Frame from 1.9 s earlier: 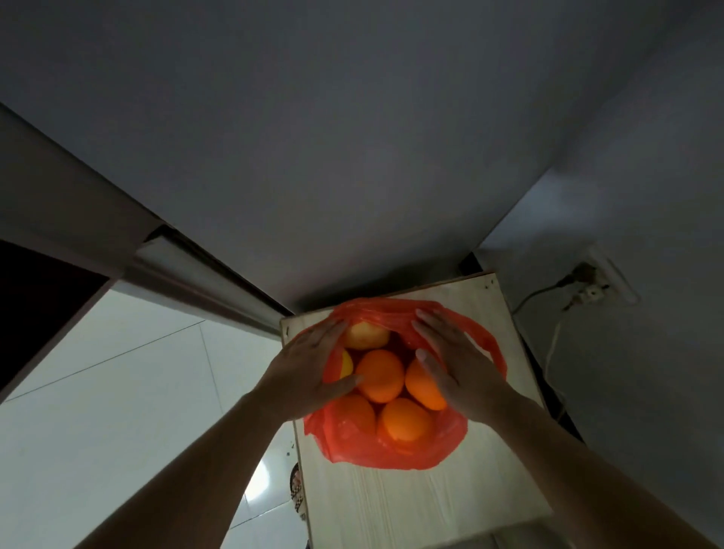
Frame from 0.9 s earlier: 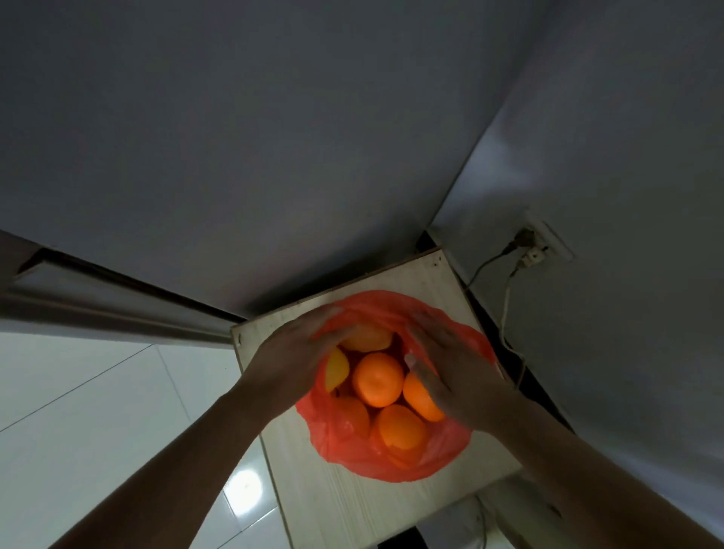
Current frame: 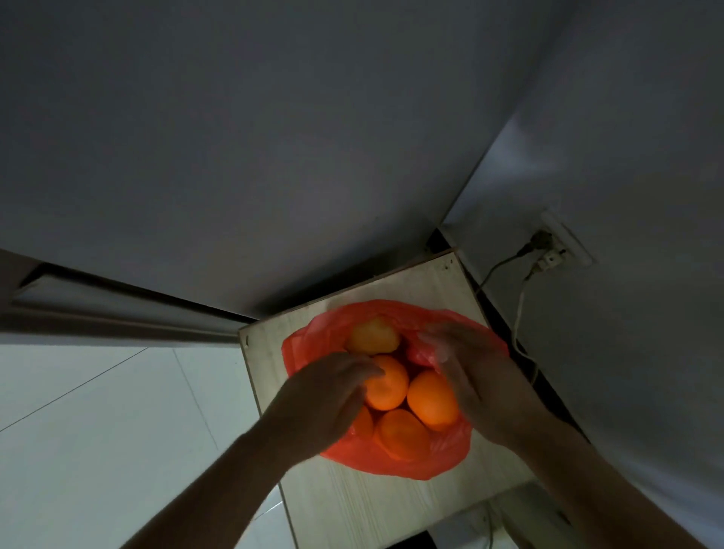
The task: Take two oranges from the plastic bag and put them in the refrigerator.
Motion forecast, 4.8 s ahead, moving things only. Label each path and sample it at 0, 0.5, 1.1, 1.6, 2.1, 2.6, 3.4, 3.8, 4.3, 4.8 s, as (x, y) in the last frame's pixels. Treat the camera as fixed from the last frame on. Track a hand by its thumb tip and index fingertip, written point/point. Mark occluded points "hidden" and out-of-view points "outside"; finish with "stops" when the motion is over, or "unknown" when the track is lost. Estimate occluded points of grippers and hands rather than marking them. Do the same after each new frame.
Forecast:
smaller orange: (384, 383) (384, 383) (384, 383) (384, 383) (384, 383) (384, 383) (391, 379) (393, 380) (387, 377) (374, 417)
larger orange: (434, 400) (434, 400) (434, 400) (434, 400) (434, 400) (434, 400) (436, 404) (446, 407) (448, 412) (475, 449)
left hand: (370, 390)/(382, 368) (330, 378)/(325, 322) (362, 464)/(371, 452) (356, 422)/(359, 404) (381, 359)/(375, 303) (378, 377)/(380, 341) (393, 400)/(401, 346) (386, 382)/(395, 353) (383, 398)/(403, 349) (389, 449)/(374, 354)
right hand: (442, 347)/(417, 329) (428, 335)/(421, 311) (397, 478)/(397, 451) (424, 403)/(417, 374) (414, 354)/(432, 311) (426, 384)/(421, 356) (421, 436)/(441, 377) (430, 431)/(458, 372) (434, 430)/(463, 383) (450, 472)/(495, 394)

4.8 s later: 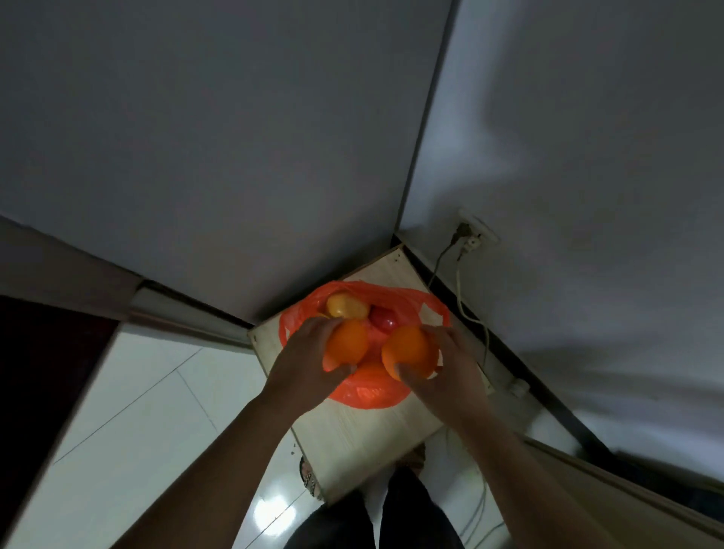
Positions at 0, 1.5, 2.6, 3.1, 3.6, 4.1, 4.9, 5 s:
larger orange: (409, 353) outside hidden hidden outside outside outside hidden
right hand: (394, 365)/(420, 322) outside unknown

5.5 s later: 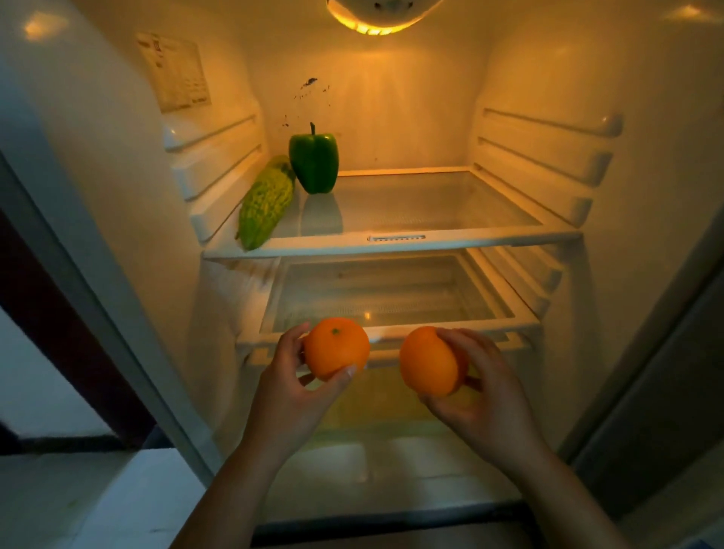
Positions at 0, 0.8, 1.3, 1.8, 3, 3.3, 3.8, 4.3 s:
smaller orange: (336, 349) (404, 306) (440, 292) (466, 278) (464, 262) stops
larger orange: (432, 361) (487, 337) (520, 320) (523, 327) (509, 314) (487, 315) (473, 291) (488, 284)
left hand: (352, 372)/(317, 322) (422, 334)/(394, 284) (452, 318)/(433, 264) (466, 295)/(455, 265) (457, 281)/(440, 253) (478, 314)/(473, 281) (481, 306)/(461, 269) (488, 304)/(467, 262)
right hand: (417, 402)/(437, 330) (463, 360)/(505, 310) (493, 344)/(542, 291) (495, 345)/(544, 303) (485, 336)/(532, 289) (469, 337)/(506, 290) (486, 347)/(526, 300) (488, 353)/(520, 303)

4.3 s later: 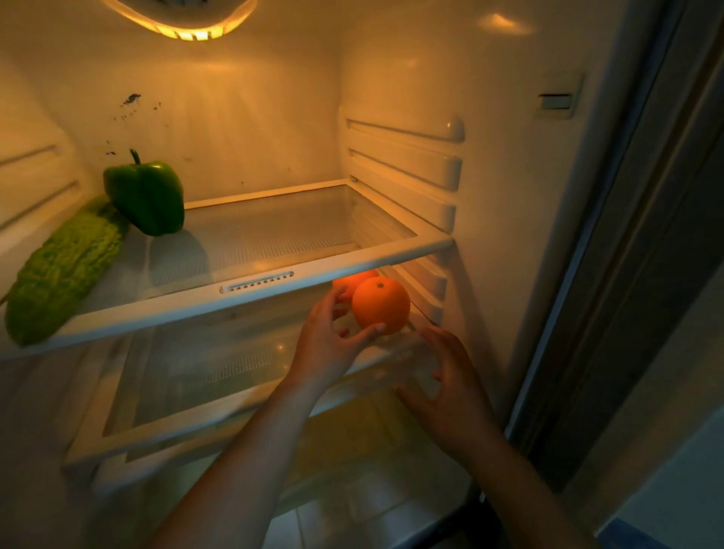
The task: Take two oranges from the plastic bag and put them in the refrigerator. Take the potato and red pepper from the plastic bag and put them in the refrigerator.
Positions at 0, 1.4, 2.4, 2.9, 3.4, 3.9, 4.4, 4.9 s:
left hand: (384, 326)/(356, 285) outside unknown
right hand: (391, 383)/(413, 320) outside unknown

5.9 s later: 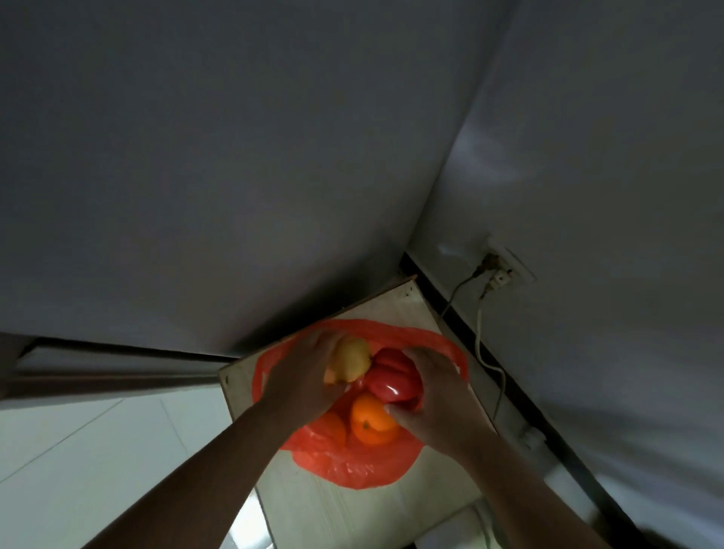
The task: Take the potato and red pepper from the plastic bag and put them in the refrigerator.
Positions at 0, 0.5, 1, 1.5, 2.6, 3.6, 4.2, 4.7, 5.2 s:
yellow potato: (348, 359) (288, 533) outside hidden hidden hidden hidden hidden hidden
red bell pepper: (394, 377) outside outside hidden hidden hidden hidden hidden hidden
left hand: (354, 380)/(346, 326) outside/(283, 486) outside unknown
right hand: (382, 405)/(398, 339) outside/(413, 499) outside unknown

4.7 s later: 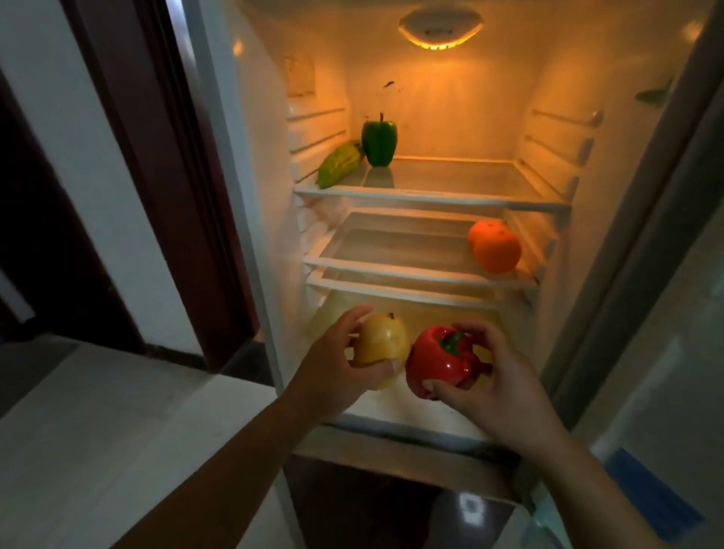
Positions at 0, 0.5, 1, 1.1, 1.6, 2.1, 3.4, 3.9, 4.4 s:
yellow potato: (381, 345) (389, 236) (379, 128) (385, 129) (385, 154) (357, 125) (431, 156) (411, 156) (410, 154)
red bell pepper: (442, 362) (446, 265) (442, 138) (441, 135) (450, 146) (405, 147) (379, 158) (372, 159) (372, 157)
left hand: (397, 365)/(378, 306) (404, 255)/(388, 207) (391, 139)/(379, 95) (396, 139)/(389, 98) (393, 168)/(404, 129) (355, 115)/(347, 95) (388, 172)/(397, 130) (378, 173)/(389, 132) (377, 172)/(390, 128)
right hand: (424, 391)/(452, 321) (431, 284)/(454, 235) (431, 144)/(460, 104) (428, 141)/(456, 99) (437, 154)/(462, 112) (389, 152)/(404, 112) (419, 155)/(447, 122) (411, 170)/(407, 137) (402, 164)/(402, 138)

